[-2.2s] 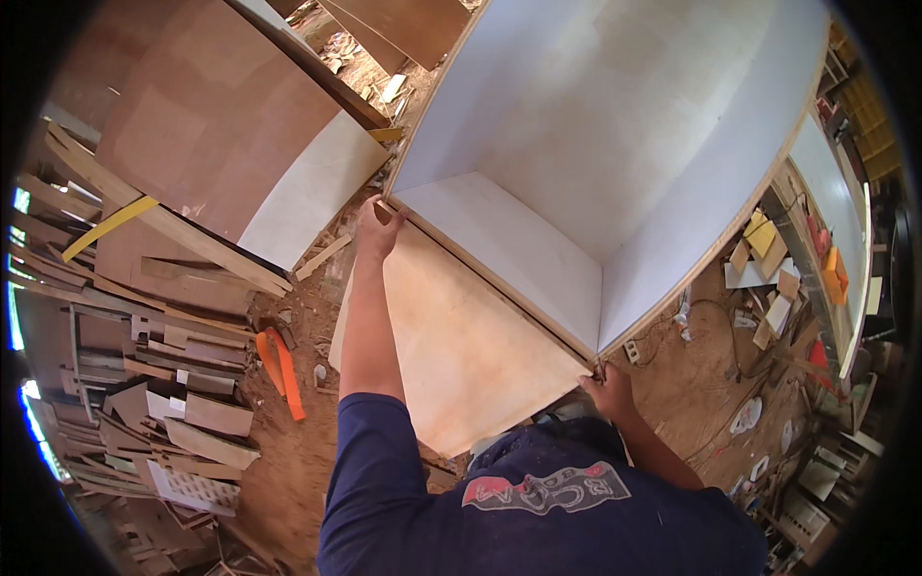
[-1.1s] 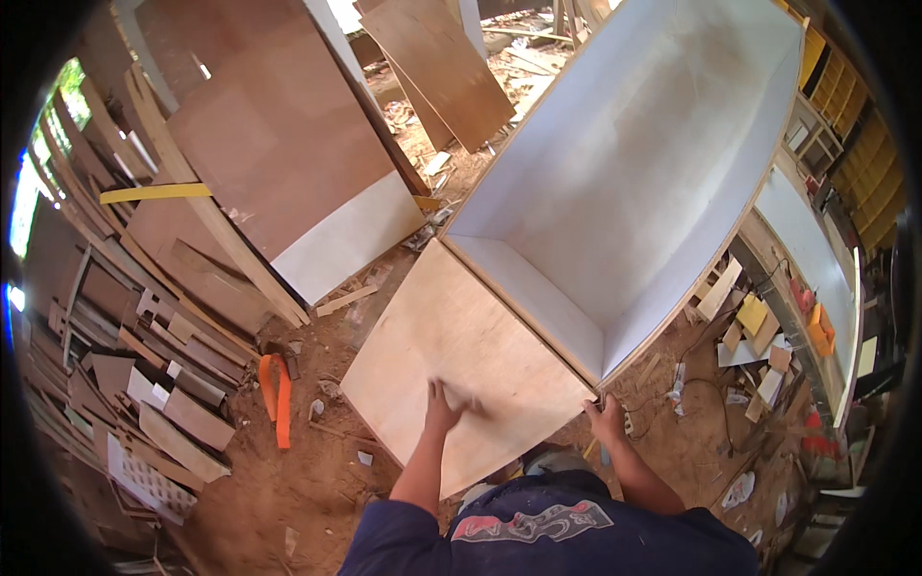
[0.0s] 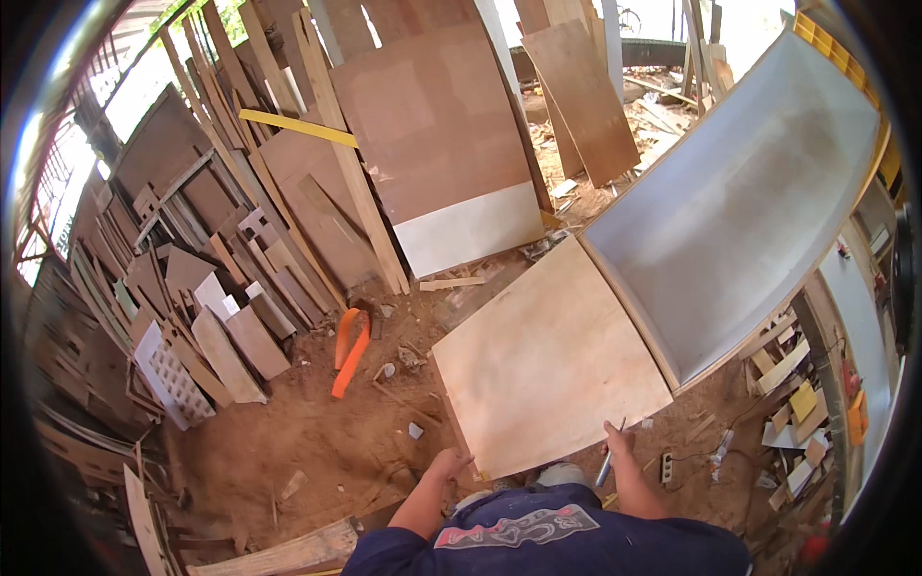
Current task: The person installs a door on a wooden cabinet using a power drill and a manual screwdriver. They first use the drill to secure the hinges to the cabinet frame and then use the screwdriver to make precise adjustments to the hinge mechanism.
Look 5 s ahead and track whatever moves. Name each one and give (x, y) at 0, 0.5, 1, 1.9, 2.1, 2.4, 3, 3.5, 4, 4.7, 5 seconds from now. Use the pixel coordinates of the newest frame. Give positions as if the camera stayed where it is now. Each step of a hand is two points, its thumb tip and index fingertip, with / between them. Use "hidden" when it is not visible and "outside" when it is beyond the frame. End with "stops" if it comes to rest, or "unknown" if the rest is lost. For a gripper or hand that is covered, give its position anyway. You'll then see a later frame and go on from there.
plywood cabinet door: (547, 363) (529, 366) (542, 366) (544, 367) (547, 366) (553, 376) (542, 367) (532, 378) (532, 380) (539, 368) (541, 368)
gray-handled screwdriver: (609, 458) (592, 472) (599, 469) (598, 468) (600, 472) (591, 467) (550, 476) (530, 493) (531, 482) (544, 471) (546, 472)
left hand: (475, 458)/(464, 460) (459, 414)/(448, 409) (452, 348)/(443, 334) (451, 355)/(440, 352) (451, 353)/(441, 350) (446, 382)/(439, 375) (453, 481)/(447, 471) (453, 493)/(449, 466) (439, 493)/(439, 470) (421, 472)/(416, 456) (429, 457)/(424, 442)
right hand: (607, 421)/(608, 434) (600, 433)/(597, 443) (606, 425)/(628, 443) (602, 424)/(611, 448) (604, 431)/(618, 449) (600, 420)/(622, 443) (562, 443)/(566, 449) (537, 461)/(543, 459) (543, 446)/(552, 452) (570, 437)/(568, 446) (571, 439)/(566, 451)

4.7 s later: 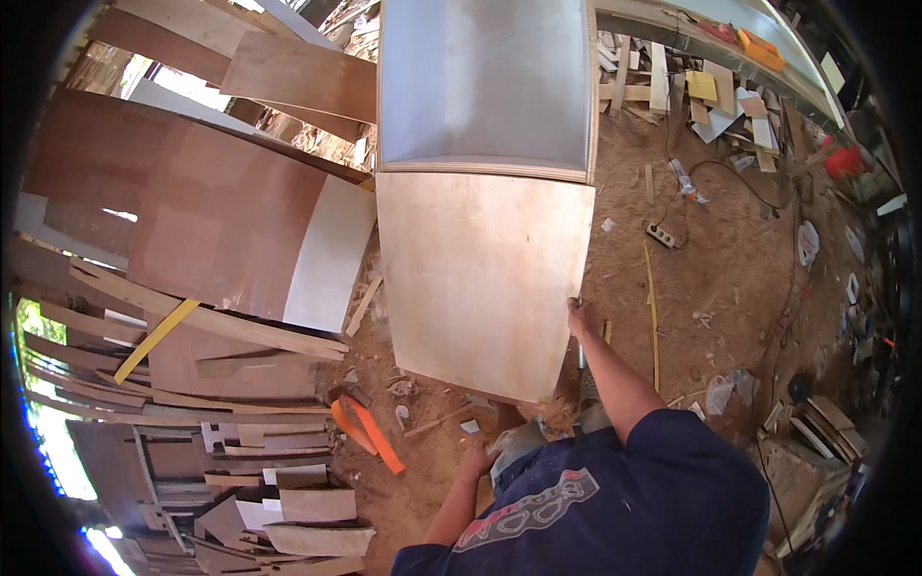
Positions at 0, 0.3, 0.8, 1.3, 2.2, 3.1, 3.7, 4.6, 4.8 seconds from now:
plywood cabinet door: (483, 281) (484, 279) (483, 282) (492, 278) (342, 315) (300, 300) (300, 325) (293, 351) (295, 348)
gray-handled screwdriver: (581, 343) (583, 342) (586, 342) (590, 341) (407, 436) (514, 357) (448, 218) (436, 346) (436, 347)
left hand: (503, 447)/(487, 441) (494, 432)/(479, 425) (497, 440)/(484, 433) (519, 443)/(504, 435) (366, 448)/(354, 456) (282, 413)/(274, 409) (249, 408)/(249, 414) (219, 394)/(198, 427) (215, 395)/(215, 407)
right hand: (566, 299)/(575, 306) (569, 299)/(578, 311) (568, 298)/(579, 312) (571, 303)/(575, 308) (404, 451)/(395, 434) (505, 365)/(519, 361) (451, 221)/(458, 223) (437, 348)/(444, 350) (436, 349)/(445, 352)

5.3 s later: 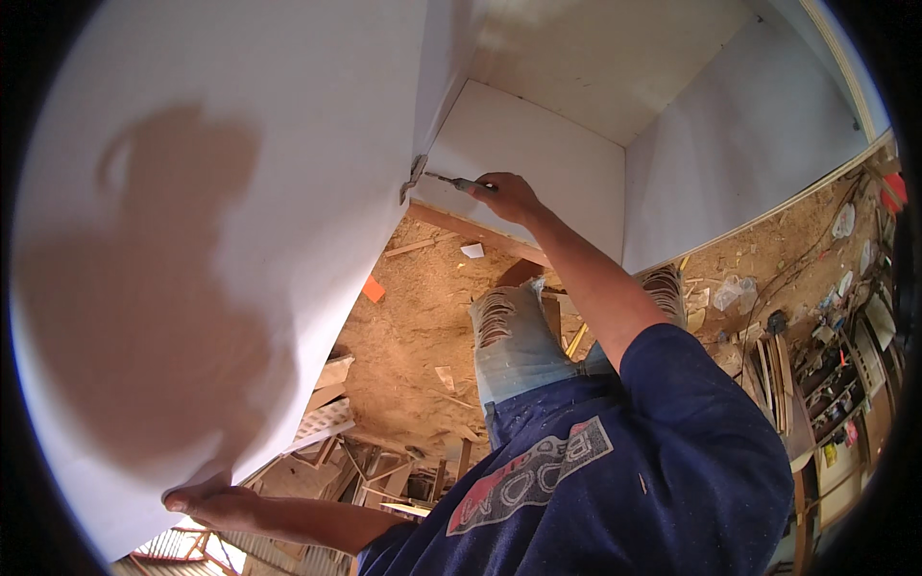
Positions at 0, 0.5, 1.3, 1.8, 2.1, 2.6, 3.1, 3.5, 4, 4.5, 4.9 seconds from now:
plywood cabinet door: (213, 259) (210, 260) (213, 238) (210, 241) (210, 244) (191, 240) (214, 279) (621, 294) (684, 172) (653, 107) (640, 91)
gray-handled screwdriver: (465, 184) (461, 186) (463, 187) (464, 186) (461, 190) (498, 201) (601, 223) (786, 352) (779, 250) (782, 212) (803, 206)
left hand: (166, 502)/(168, 465) (168, 502)/(162, 472) (166, 513)/(172, 481) (165, 514)/(161, 477) (166, 510)/(164, 476) (171, 490)/(181, 454) (305, 499)/(283, 480) (562, 482)/(537, 481) (662, 361)/(642, 336) (606, 354)/(588, 341) (620, 326)/(595, 313)
right hand: (469, 191)/(477, 190) (466, 185)/(470, 194) (465, 196)/(475, 186) (460, 188)/(466, 172) (455, 193)/(457, 178) (498, 204)/(504, 188) (594, 245)/(607, 222) (776, 353)/(759, 323) (773, 226)/(777, 223) (786, 174)/(786, 167) (806, 164)/(796, 163)

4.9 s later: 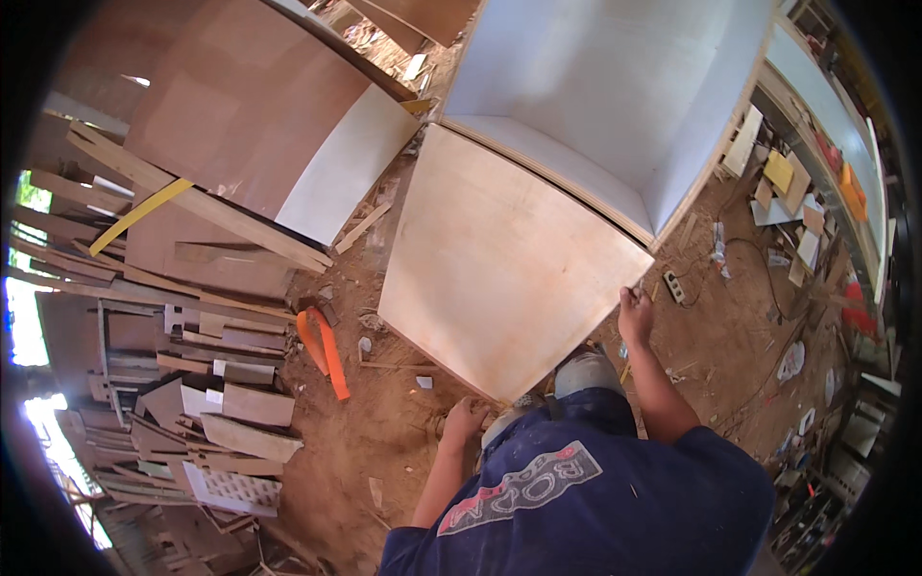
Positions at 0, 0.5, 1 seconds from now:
gray-handled screwdriver: (631, 320) (625, 328) (648, 341)
left hand: (489, 408)/(476, 401) (438, 323)/(428, 315) (424, 215)/(419, 210)
right hand: (624, 289)/(625, 292) (621, 284)/(624, 289) (649, 292)/(660, 304)

